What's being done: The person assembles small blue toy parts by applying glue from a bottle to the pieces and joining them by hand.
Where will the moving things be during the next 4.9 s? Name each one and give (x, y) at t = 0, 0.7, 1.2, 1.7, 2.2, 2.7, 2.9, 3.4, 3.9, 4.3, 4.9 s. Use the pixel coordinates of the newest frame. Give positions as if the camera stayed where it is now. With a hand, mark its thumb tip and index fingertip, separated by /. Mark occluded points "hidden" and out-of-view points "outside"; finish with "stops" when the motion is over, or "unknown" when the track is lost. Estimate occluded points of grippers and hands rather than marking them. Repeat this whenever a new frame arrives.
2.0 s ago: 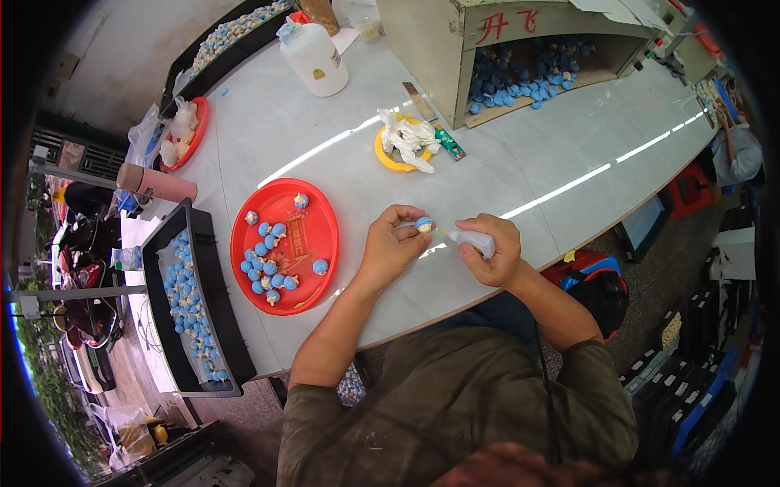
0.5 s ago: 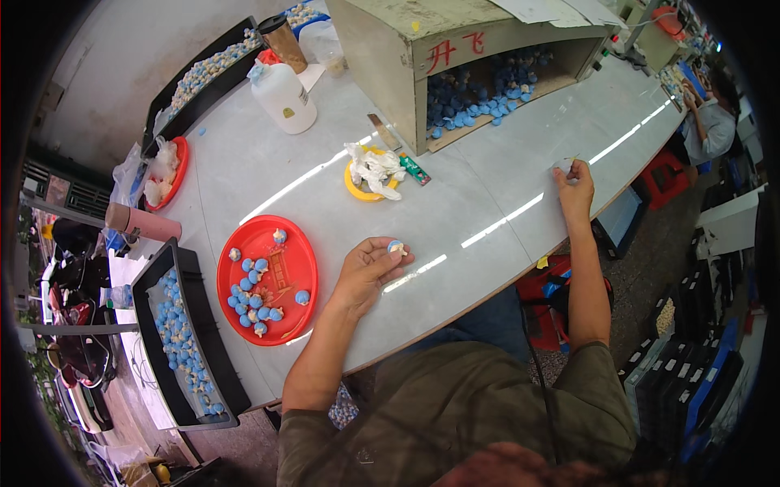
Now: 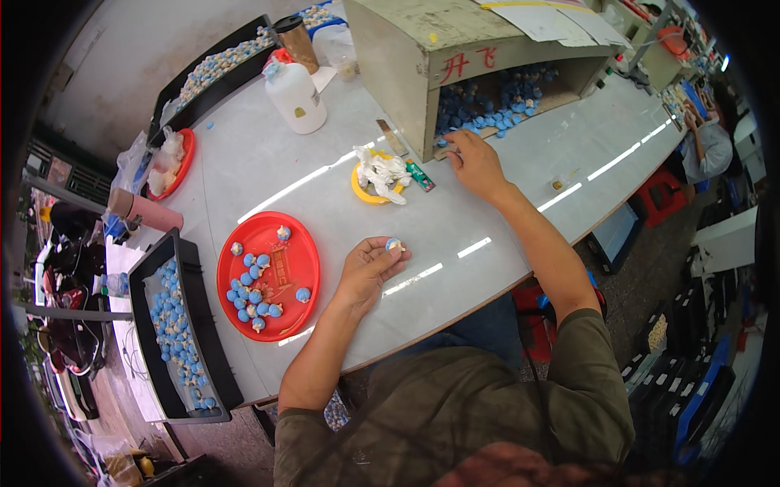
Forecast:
blue and white toy head: (395, 246) (396, 241) (398, 234) (397, 237) (403, 239) (391, 240) (395, 239) (405, 236) (408, 241) (416, 242) (398, 240)
small blue toy cap piece: (442, 141) (404, 238) (403, 230) (400, 233) (404, 237) (392, 239) hidden hidden hidden hidden (397, 239)
left hand: (396, 246)/(392, 241) (399, 244)/(394, 236) (386, 235)/(394, 233) (389, 236)/(395, 231) (397, 240)/(400, 235) (377, 233)/(385, 231) (396, 222)/(411, 233) (396, 223)/(401, 235) (399, 225)/(404, 239) (408, 227)/(413, 239) (383, 236)/(389, 235)
right hand: (453, 152)/(451, 141) (408, 232)/(401, 228) (411, 232)/(401, 221) (407, 236)/(399, 224) (412, 241)/(403, 229) (390, 236)/(394, 238) (407, 229)/(420, 235) (400, 215)/(407, 229) (403, 221)/(414, 233) (410, 223)/(420, 233) (407, 235)/(406, 233)

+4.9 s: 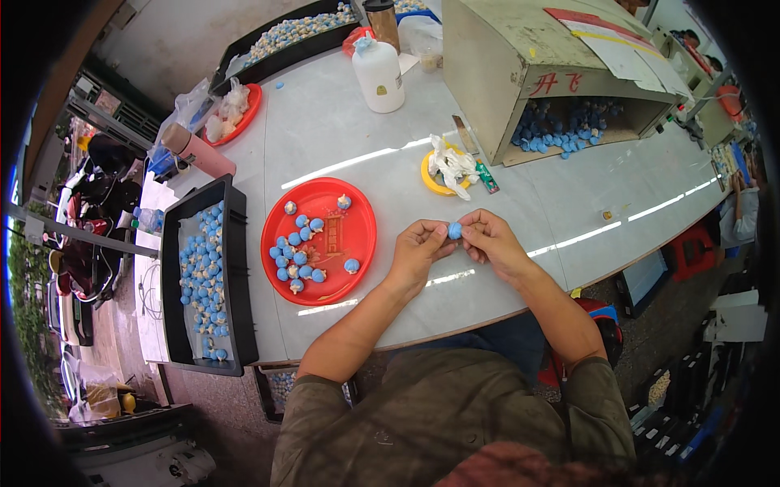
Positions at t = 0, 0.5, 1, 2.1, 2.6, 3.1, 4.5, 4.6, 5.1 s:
left hand: (442, 224)/(446, 226) (454, 239)/(456, 235) (453, 244)/(454, 238) (451, 242)/(453, 237) (454, 246)/(455, 241) (444, 228)/(447, 229) (452, 242)/(452, 237) stops
right hand: (465, 228)/(463, 226) (465, 237)/(464, 234) (463, 240)/(464, 239) (464, 240)/(464, 238) (464, 244)/(464, 241) (460, 234)/(459, 233) (462, 242)/(460, 239) stops

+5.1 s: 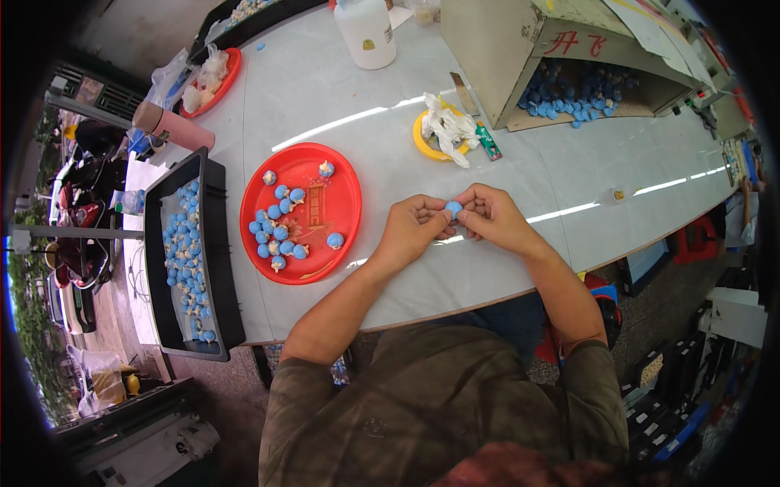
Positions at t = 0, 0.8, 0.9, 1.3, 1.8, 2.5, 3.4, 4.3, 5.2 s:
left hand: (450, 212)/(451, 206) (451, 214)/(451, 200) (449, 211)/(450, 199) (449, 212)/(449, 202) (451, 217)/(453, 209) (450, 216)/(450, 206) (444, 212)/(441, 202) (316, 217)/(294, 198) (392, 249)/(391, 230)
right hand: (460, 214)/(457, 208) (465, 206)/(460, 201) (464, 208)/(459, 202) (464, 210)/(459, 205) (464, 216)/(461, 212) (463, 214)/(460, 209) (454, 211)/(453, 205) (496, 61)/(505, 45) (494, 38)/(497, 20)

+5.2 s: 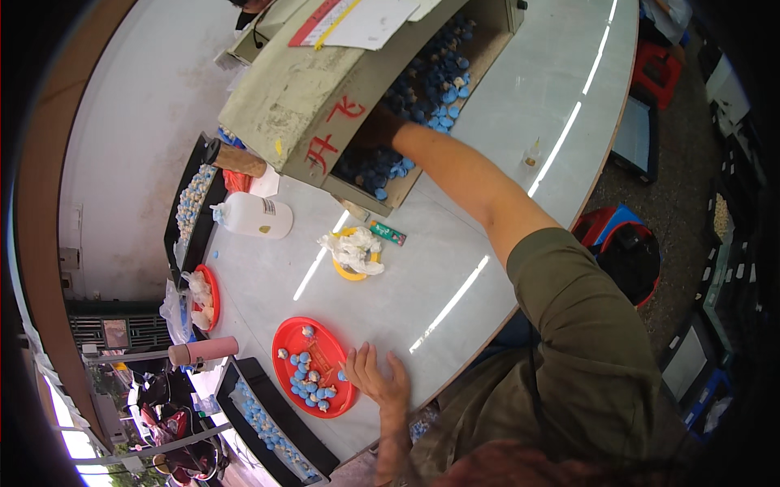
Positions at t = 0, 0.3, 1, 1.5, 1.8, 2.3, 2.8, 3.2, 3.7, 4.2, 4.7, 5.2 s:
right hand: (341, 128)/(330, 110) (364, 72)/(362, 42) (356, 139)/(348, 125) (411, 157)/(397, 141) (382, 78)/(377, 66) (390, 148)/(387, 129) (386, 158)/(377, 147) (370, 137)/(366, 126) (404, 161)/(390, 144) (385, 170)/(362, 153) (379, 173)/(363, 155) (369, 125)/(364, 116)

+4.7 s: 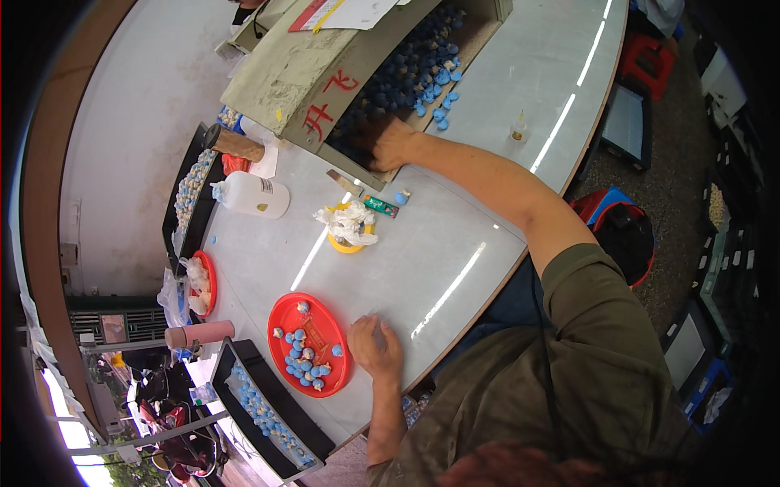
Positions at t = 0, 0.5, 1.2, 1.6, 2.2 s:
right hand: (371, 155)/(355, 139) (361, 110)/(356, 102) (331, 130)/(328, 119) (336, 147)/(340, 141) (342, 127)/(345, 114)

